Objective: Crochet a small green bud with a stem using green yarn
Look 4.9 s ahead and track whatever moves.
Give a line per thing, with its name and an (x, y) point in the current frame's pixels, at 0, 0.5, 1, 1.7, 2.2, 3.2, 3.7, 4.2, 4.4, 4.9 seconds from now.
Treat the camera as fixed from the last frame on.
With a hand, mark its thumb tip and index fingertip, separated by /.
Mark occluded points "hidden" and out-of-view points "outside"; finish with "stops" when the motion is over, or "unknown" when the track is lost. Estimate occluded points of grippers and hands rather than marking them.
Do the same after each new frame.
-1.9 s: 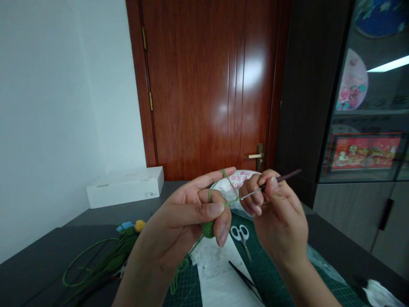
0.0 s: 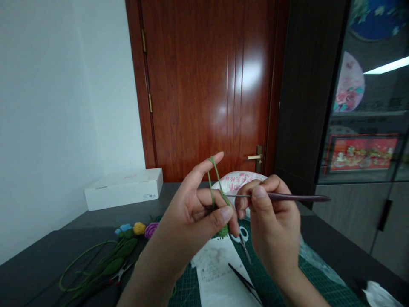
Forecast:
crochet hook with dark red handle: (272, 197) (265, 194) (258, 192) (277, 222) (285, 223) (295, 214) (286, 199) (296, 204) (288, 199) (280, 192)
small green crocheted bud with yarn: (222, 231) (225, 227) (224, 226) hidden hidden (235, 227) (233, 229) (231, 229) stops
left hand: (239, 205)/(217, 157) (241, 204)/(220, 159) (239, 204)/(221, 162) (239, 203)/(214, 163) (238, 201)/(213, 158) (241, 200)/(215, 161) (243, 202)/(218, 164) (241, 202)/(221, 165) (243, 200)/(223, 166) (243, 199)/(226, 166)
right hand: (254, 186)/(260, 201) (250, 180)/(252, 201) (246, 176)/(245, 203) (250, 196)/(261, 207) (257, 194)/(266, 214) (278, 189)/(280, 217) (271, 178)/(280, 205) (276, 181)/(285, 210) (269, 179)/(279, 204) (262, 174)/(267, 200)

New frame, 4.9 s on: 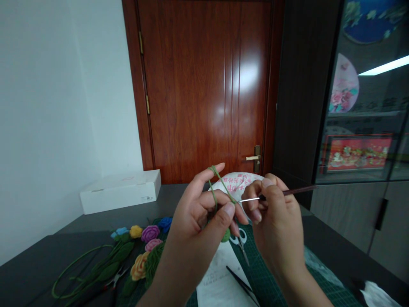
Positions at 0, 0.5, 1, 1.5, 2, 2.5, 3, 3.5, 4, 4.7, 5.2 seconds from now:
crochet hook with dark red handle: (276, 194) (270, 193) (272, 194) (272, 194) (272, 194) (271, 194) (266, 192) (261, 193) (253, 192) (257, 193) (243, 190)
small green crocheted bud with yarn: (226, 235) (225, 237) (224, 236) (225, 235) (225, 235) (225, 234) (224, 231) (224, 230) (221, 224) (227, 227) hidden
left hand: (238, 202)/(222, 168) (237, 200)/(221, 169) (236, 200)/(222, 171) (236, 199)/(222, 172) (237, 199)/(222, 171) (235, 199)/(221, 170) (234, 198)/(221, 170) (235, 199)/(219, 168) (230, 194)/(202, 161) (235, 197)/(206, 161) (233, 198)/(213, 164)
right hand: (259, 176)/(264, 203) (256, 175)/(260, 198) (254, 177)/(262, 202) (254, 177)/(262, 202) (255, 177)/(261, 202) (253, 177)/(261, 200) (252, 176)/(254, 201) (249, 176)/(249, 199) (245, 179)/(248, 194) (250, 188)/(252, 194) (241, 175)/(238, 193)

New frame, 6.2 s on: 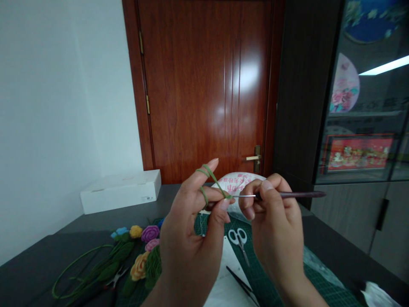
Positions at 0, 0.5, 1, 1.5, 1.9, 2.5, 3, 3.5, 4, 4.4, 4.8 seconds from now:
crochet hook with dark red handle: (273, 195) (273, 197) (274, 197) (273, 197) (262, 194) (241, 192) (244, 191) (269, 224) (284, 228) (280, 247) (284, 200)
small green crocheted bud with yarn: hidden hidden hidden hidden hidden hidden hidden (224, 233) (231, 244) (223, 243) (212, 241)
left hand: (221, 203)/(211, 168) (223, 203)/(213, 169) (224, 204)/(213, 172) (225, 202)/(217, 172) (226, 203)/(217, 170) (228, 205)/(225, 178) (229, 206)/(225, 175) (240, 203)/(210, 160) (251, 213)/(227, 166) (250, 214)/(244, 177) (237, 216)/(251, 177)
right hand: (261, 180)/(264, 200) (261, 181)/(265, 203) (261, 180)/(266, 201) (261, 181)/(266, 203) (251, 177)/(253, 201) (238, 181)/(244, 199) (238, 178)/(244, 199) (235, 208)/(244, 213) (255, 211)/(263, 217) (253, 217)/(254, 224) (283, 198)/(276, 206)

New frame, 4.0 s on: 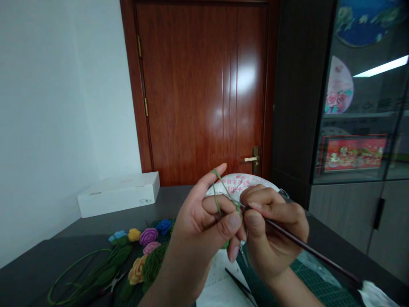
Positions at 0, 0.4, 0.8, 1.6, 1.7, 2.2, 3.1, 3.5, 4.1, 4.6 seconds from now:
crochet hook with dark red handle: (276, 227) (272, 246) (275, 200) (283, 202) (278, 199) (268, 228) (260, 196) (281, 220) (259, 198) (262, 189)
small green crocheted bud with yarn: (226, 244) (219, 243) (207, 241) (205, 242) (204, 242) (206, 224) (207, 235) (220, 243) (215, 237) (221, 211)
left hand: (245, 214)/(223, 168) (243, 214)/(240, 179) (231, 216)/(246, 179) (228, 215)/(244, 179) (228, 215)/(244, 179) (232, 205)/(215, 165) (228, 204)/(228, 170) (240, 214)/(249, 182) (235, 207)/(236, 177) (226, 195)/(216, 184)
right hand: (249, 211)/(256, 217) (247, 217)/(248, 224) (274, 198)/(268, 206) (273, 198)/(273, 207) (272, 192)/(271, 208) (234, 203)/(245, 211) (248, 189)/(252, 204) (249, 209)/(257, 212) (242, 190)/(251, 200) (244, 187)/(250, 189)

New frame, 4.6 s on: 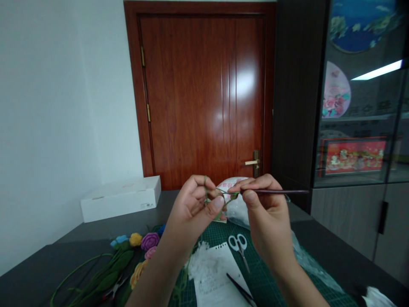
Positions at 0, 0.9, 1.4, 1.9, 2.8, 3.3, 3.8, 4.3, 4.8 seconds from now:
crochet hook with dark red handle: (259, 192) (252, 246) (269, 197) (252, 204) (255, 206) (254, 205) (255, 207) (261, 225) (262, 190)
small green crocheted bud with yarn: (221, 213) (228, 235) (210, 240) (219, 243) (220, 244) (221, 245) (221, 245) (217, 240) (213, 248)
left hand: (226, 197)/(217, 188) (238, 208)/(206, 167) (230, 214)/(216, 170) (235, 214)/(203, 162) (234, 214)/(203, 160) (236, 218)/(203, 160) (238, 217)/(201, 158) (234, 214)/(197, 164) (231, 218)/(223, 176)
right hand: (243, 190)/(248, 192) (234, 213)/(233, 214) (262, 194)/(260, 201) (232, 202)/(236, 207) (231, 200)/(216, 186) (233, 196)/(224, 171) (230, 198)/(237, 182) (230, 211)/(232, 212) (263, 183)/(253, 198)

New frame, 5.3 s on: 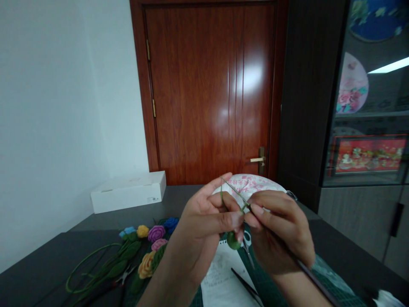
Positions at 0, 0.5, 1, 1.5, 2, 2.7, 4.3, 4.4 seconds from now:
crochet hook with dark red handle: (279, 242) (266, 194) (279, 189) (280, 242) (270, 200) (267, 195) (272, 221) (269, 254)
small green crocheted bud with yarn: (234, 240) (227, 240) (219, 235) (234, 242) (229, 235) (225, 243) (222, 247) (227, 243)
left hand: (251, 218)/(232, 174) (245, 211)/(221, 164) (238, 217)/(243, 178) (249, 220)/(238, 175) (243, 212)/(224, 165) (247, 217)/(231, 168) (242, 206)/(227, 172) (248, 213)/(243, 181)
right hand: (246, 211)/(248, 215) (245, 192)/(252, 198) (273, 183)/(270, 198) (248, 207)/(250, 211) (247, 191)/(257, 200) (251, 190)/(260, 200) (242, 202)/(250, 209) (241, 214)/(243, 221)

